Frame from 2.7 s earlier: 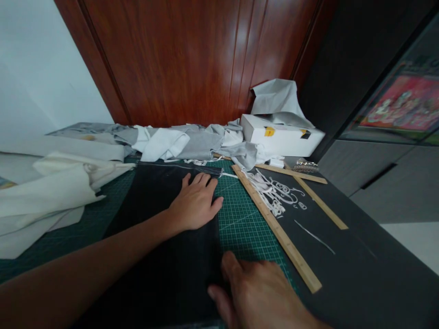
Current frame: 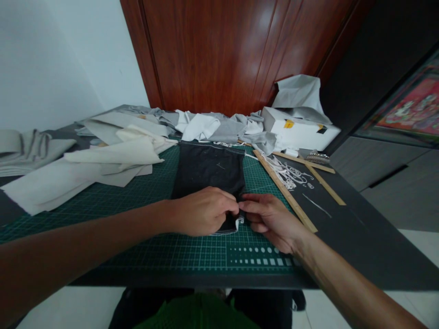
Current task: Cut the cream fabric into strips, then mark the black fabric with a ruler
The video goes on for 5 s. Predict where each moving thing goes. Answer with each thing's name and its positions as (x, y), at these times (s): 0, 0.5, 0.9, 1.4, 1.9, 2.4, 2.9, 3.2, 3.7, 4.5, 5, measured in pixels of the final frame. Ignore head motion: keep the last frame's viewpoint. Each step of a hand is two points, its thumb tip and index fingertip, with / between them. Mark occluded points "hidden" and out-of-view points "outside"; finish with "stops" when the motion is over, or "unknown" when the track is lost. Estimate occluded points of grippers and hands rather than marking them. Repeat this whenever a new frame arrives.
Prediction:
black fabric piece: (209, 181) (212, 181) (213, 181) (213, 182) (220, 184) stops
left hand: (226, 213)/(235, 225) (243, 214)/(245, 215) (252, 222)/(253, 218) (253, 222)/(253, 217) (260, 227)/(258, 228) (256, 227)/(260, 232) (255, 227)/(265, 233) (256, 226)/(267, 227) (256, 228)/(269, 229) (259, 238)/(270, 232) (261, 237)/(271, 230)
right hand: (238, 206)/(244, 199) (245, 210)/(259, 214) (254, 211)/(270, 218) (255, 217)/(275, 214) (269, 223)/(281, 224) (270, 236)/(277, 233) (273, 239)/(277, 241) (276, 239)/(280, 245) (265, 179)/(265, 185) (259, 154)/(256, 154) (254, 158)/(255, 159)

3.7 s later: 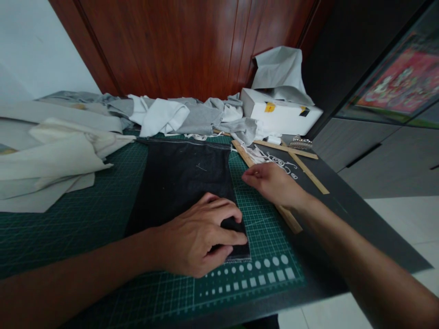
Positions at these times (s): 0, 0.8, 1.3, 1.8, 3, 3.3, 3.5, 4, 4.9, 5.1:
long wooden ruler: (261, 181) (261, 181) (261, 181) (261, 181) (249, 191) (234, 199) (235, 200) (229, 204) stops
left hand: (231, 248)/(247, 247) (235, 262)/(248, 250) (237, 261)/(251, 247) (238, 253)/(252, 246) (235, 257)/(253, 248) (228, 272)/(261, 256) (220, 272)/(256, 257) (225, 236)/(240, 222) (235, 215)/(234, 198) (236, 215)/(236, 193)
right hand: (243, 179)/(244, 186) (236, 147)/(234, 147) (231, 153)/(234, 153) (266, 188)/(280, 188) (245, 199)/(251, 210) (230, 207)/(243, 222) (233, 208)/(245, 227) (232, 220)/(239, 226) (229, 155)/(232, 158) (225, 158)/(228, 162)

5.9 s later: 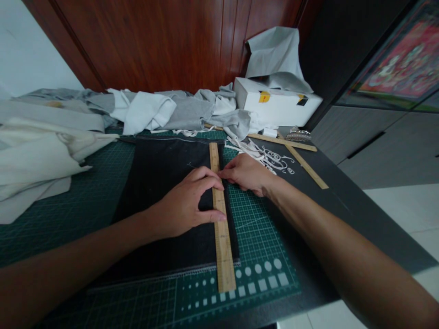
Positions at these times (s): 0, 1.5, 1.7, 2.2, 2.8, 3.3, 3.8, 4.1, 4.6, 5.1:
right hand: (219, 175)/(227, 182) (223, 184)/(222, 176) (222, 186)/(223, 169) (221, 203)/(225, 207) (226, 211)/(229, 216) (224, 218)/(220, 204) (234, 232)/(229, 204) (232, 236)/(231, 234) (229, 259)/(240, 269) (238, 258)/(237, 266)

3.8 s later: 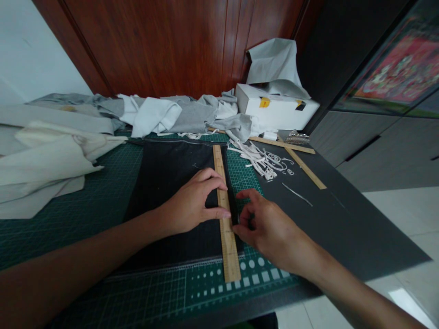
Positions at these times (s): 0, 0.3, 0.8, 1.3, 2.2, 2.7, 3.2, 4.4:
right hand: (238, 228)/(233, 202) (236, 232)/(235, 229) (234, 252)/(244, 261) (242, 251)/(242, 259) (238, 246)/(233, 230) (244, 242)/(236, 226) (233, 234)/(236, 241) (239, 244)/(239, 250)

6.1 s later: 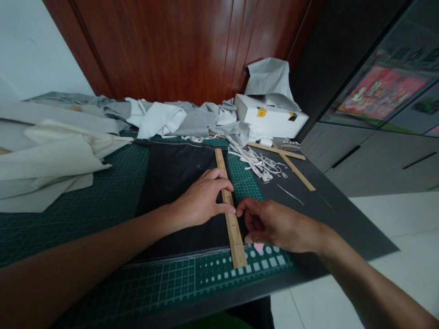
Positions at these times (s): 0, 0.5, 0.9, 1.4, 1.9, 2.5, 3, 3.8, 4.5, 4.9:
left hand: (234, 211)/(234, 193) (237, 212)/(236, 194) (238, 212)/(237, 195) (237, 212)/(235, 195) (232, 229)/(234, 194) (234, 230)/(235, 194) (230, 240)/(238, 205) (231, 238)/(234, 195) (235, 236)/(238, 196) (236, 237)/(237, 196)
right hand: (247, 241)/(240, 225) (244, 240)/(238, 218) (247, 240)/(238, 218) (247, 240)/(237, 215) (248, 239)/(232, 207) (249, 236)/(232, 193) (249, 237)/(234, 193) (248, 239)/(240, 189) stops

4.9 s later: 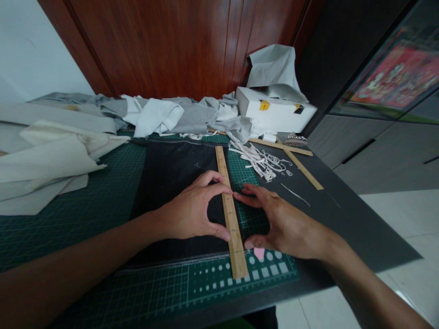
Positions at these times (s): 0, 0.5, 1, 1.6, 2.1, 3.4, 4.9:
left hand: (233, 243)/(236, 197) (233, 245)/(235, 201) (230, 220)/(231, 202) (231, 210)/(228, 199) (231, 208)/(229, 197) (232, 208)/(239, 179) (234, 208)/(226, 194)
right hand: (247, 245)/(239, 188) (247, 243)/(235, 195) (243, 204)/(235, 180) (218, 151)/(222, 153) (221, 160)/(226, 161) (220, 162)/(221, 154) (223, 162)/(221, 154)

